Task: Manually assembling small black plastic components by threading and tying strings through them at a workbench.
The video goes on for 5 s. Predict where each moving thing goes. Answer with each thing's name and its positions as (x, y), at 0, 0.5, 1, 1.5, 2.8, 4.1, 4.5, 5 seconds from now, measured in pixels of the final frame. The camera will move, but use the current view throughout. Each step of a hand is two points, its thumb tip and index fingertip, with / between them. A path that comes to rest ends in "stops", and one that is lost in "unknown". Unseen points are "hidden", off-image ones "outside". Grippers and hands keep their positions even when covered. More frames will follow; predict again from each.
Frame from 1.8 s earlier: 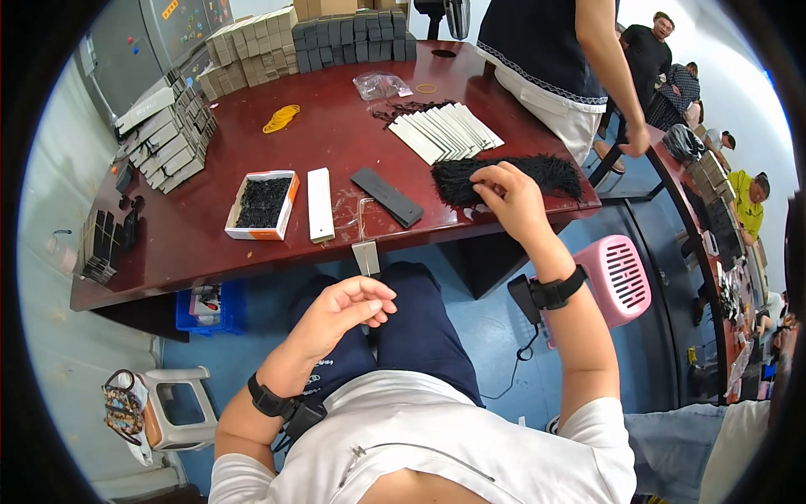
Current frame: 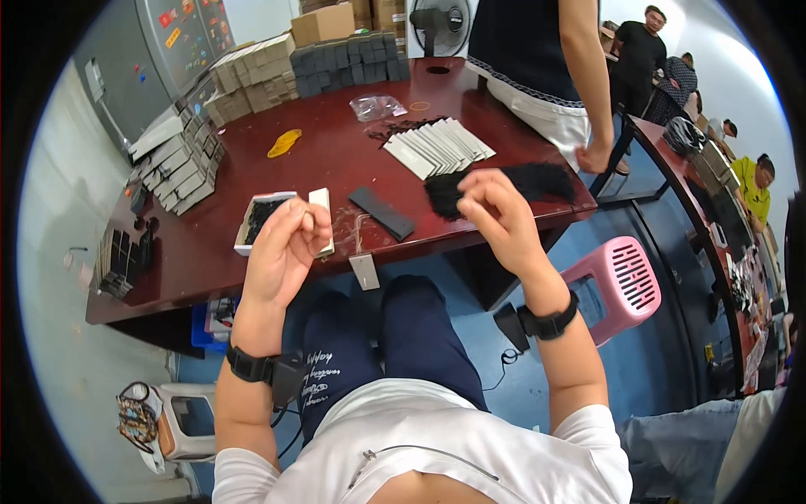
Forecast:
thin black string: hidden hidden hidden (367, 322) (369, 322) (389, 315) (380, 338) (375, 328)
left hand: (296, 205)/(301, 227) (267, 305)/(271, 318) (308, 329)/(313, 327) (351, 325)/(358, 318) (359, 325)/(364, 325) (356, 351)/(360, 341) (375, 343)/(378, 331) (369, 332)/(369, 330)
right hand: (465, 206)/(471, 206) (477, 295)/(461, 310) (448, 310)/(437, 309) (382, 320)/(376, 315) (372, 325)/(375, 328) (399, 309)/(391, 304) (380, 336)/(369, 302) (375, 332)/(367, 304)

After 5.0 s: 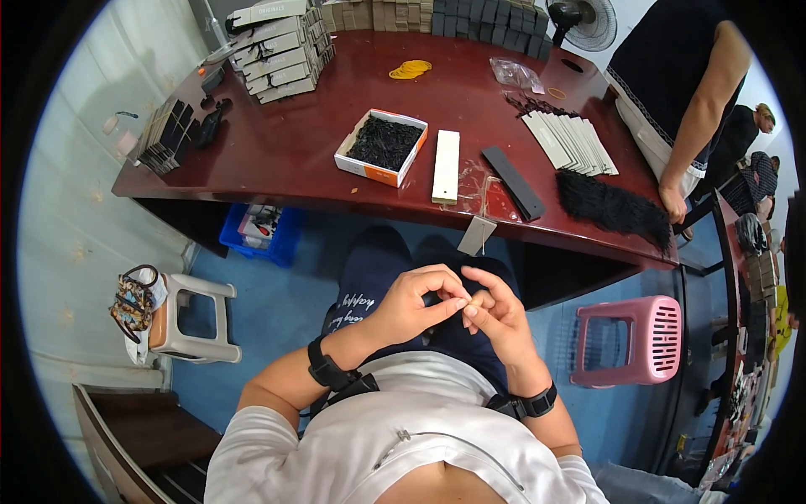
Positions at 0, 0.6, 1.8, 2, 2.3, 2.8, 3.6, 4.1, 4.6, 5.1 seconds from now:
thin black string: (469, 301) (458, 303) (484, 280) (482, 286) (477, 287) (480, 289) (471, 292) (473, 287) (469, 293) (464, 299)
left hand: (461, 303)/(462, 301) (391, 157)/(387, 149) (445, 263)/(441, 254) (471, 295)/(464, 287) (470, 295)/(466, 284) (465, 286)/(459, 284) (464, 286)/(458, 283) (467, 294)/(463, 289) (465, 294)/(471, 293) (454, 294)/(456, 291)
right hand: (468, 306)/(466, 271) (464, 307)/(465, 307) (488, 287)/(487, 287) (488, 290)/(486, 288) (484, 290)/(482, 290) (488, 288)/(486, 290) (479, 291)/(477, 295) (477, 290)/(476, 288) (472, 300)/(467, 296) (474, 305)/(480, 302)

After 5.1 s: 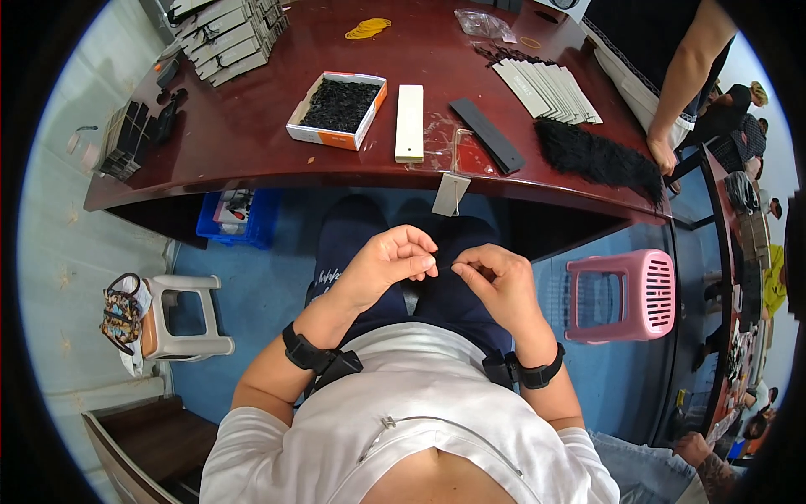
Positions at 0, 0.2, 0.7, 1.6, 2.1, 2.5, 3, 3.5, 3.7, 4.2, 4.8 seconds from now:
thin black string: (445, 265) hidden hidden (437, 264) (429, 242) (433, 249) (424, 242) (458, 255) (450, 260) (453, 263) (462, 235)
small black plastic clasp: hidden hidden hidden hidden (448, 261) (445, 268) hidden hidden hidden hidden (464, 268)
left hand: (433, 260)/(435, 257) (447, 284)/(449, 279) (444, 270)/(448, 264) (431, 266)/(419, 259) (439, 267)/(423, 260) (437, 270)/(431, 267) (436, 267)/(426, 265) (437, 263)/(446, 260) (410, 223)/(437, 246) (428, 238)/(434, 246) (445, 210)/(447, 207)
right hand: (457, 271)/(463, 267) (449, 271)/(460, 267) (457, 273)/(453, 263) (446, 280)/(444, 268) (447, 274)/(452, 267) (450, 268)/(448, 263) (461, 264)/(462, 251) (454, 269)/(446, 270) (456, 274)/(445, 266) (458, 278)/(450, 268) (470, 274)/(467, 264)

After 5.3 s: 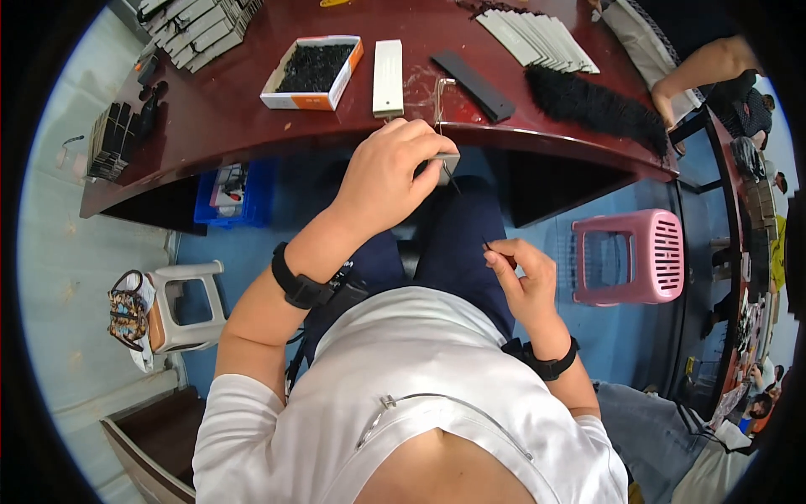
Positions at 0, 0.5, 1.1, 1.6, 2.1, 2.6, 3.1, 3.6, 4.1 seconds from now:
white and black hang tag set: (446, 166) (459, 203) (464, 237) (450, 191) (446, 231) (441, 272) (473, 261) (529, 98) (503, 43)
thin black string: (467, 208) (464, 227) (458, 212) (457, 180) (445, 186) (432, 192) (419, 198) (479, 44) (468, 11)
small black plastic clasp: (486, 248) (474, 255) (467, 263) (455, 218) hidden hidden hidden hidden hidden
left hand: (434, 161)/(448, 148) (449, 208)/(456, 197) (446, 173)/(451, 189) (412, 139)/(425, 148) (444, 235)/(462, 220) (427, 222)/(434, 222) (391, 161)/(396, 160) (399, 218)/(413, 215) (390, 215)/(402, 211)
right hand: (488, 254)/(492, 251) (478, 263)/(482, 258) (471, 272)/(476, 265) (461, 227)/(464, 222) (476, 250)/(470, 229) (442, 280)/(424, 258) (469, 264)/(461, 261) (530, 101)/(530, 100) (503, 43)/(519, 40)

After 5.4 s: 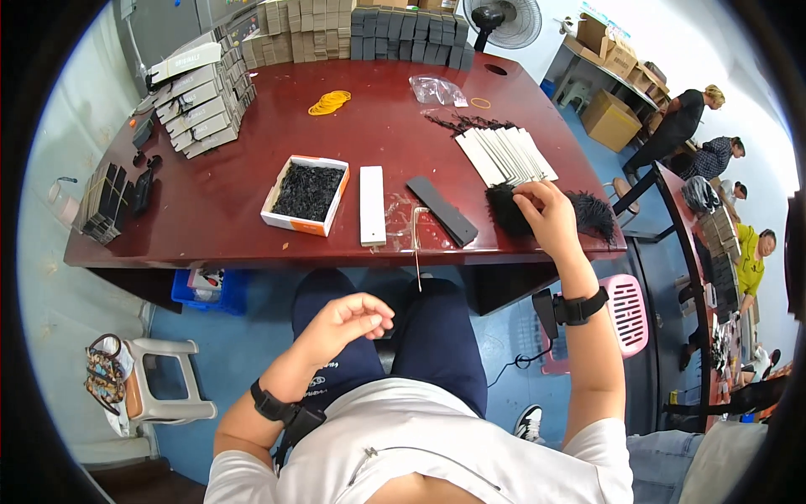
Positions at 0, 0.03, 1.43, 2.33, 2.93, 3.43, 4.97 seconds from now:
white paper tag: hidden hidden (381, 199) (421, 296) (423, 265) (422, 274) (424, 302)
black paper tag: (441, 210) (441, 210) (420, 325) (416, 261) hidden hidden (415, 259)
black paper tag: hidden hidden (445, 211) (445, 211) (437, 202) (468, 286) (416, 262)
left hand: (379, 319)/(388, 317) (382, 316)/(391, 313) (340, 216)/(354, 197) (417, 297)/(420, 288) (410, 270)/(422, 254) (361, 248)/(382, 227) (419, 295)/(420, 287)
right hand: (517, 195)/(518, 192) (518, 200)/(519, 196) (426, 331)/(433, 324) (425, 266)/(439, 271) (456, 224)/(471, 211) (476, 311)/(491, 302) (461, 284)/(471, 290)

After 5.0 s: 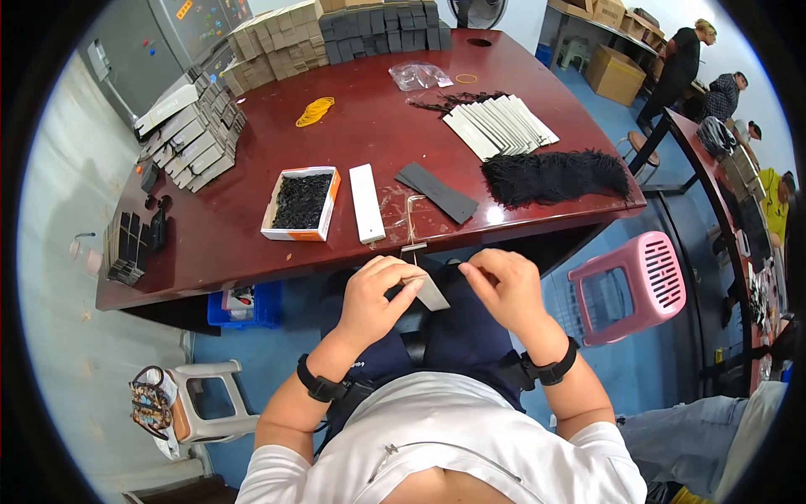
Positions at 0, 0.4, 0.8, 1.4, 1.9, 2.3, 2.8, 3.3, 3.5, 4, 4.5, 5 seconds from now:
white paper tag: (428, 291) (418, 256) stops
thin black string: hidden hidden hidden (508, 157) (500, 157) (446, 132) (409, 290) (406, 300) (414, 298) (424, 315) (425, 315) (427, 325)
left hand: (423, 285)/(423, 276) (412, 264)/(421, 252) (420, 230)/(434, 217) (502, 160)/(500, 153) (492, 153)/(490, 153) (356, 103)/(366, 102) (381, 287)/(384, 274) (274, 298)/(279, 298) (285, 297)/(289, 297) (416, 319)/(417, 315) (417, 322)/(419, 315) (419, 330)/(419, 326)
right hand: (465, 267)/(478, 271) (528, 179)/(528, 174) (508, 175)/(512, 173) (512, 162)/(510, 159) (506, 168)/(508, 165) (514, 170)/(506, 164) (439, 316)/(420, 263) (525, 286)/(514, 291) (546, 271)/(542, 288) (445, 312)/(438, 308) (429, 317)/(424, 323) (430, 326)/(427, 336)

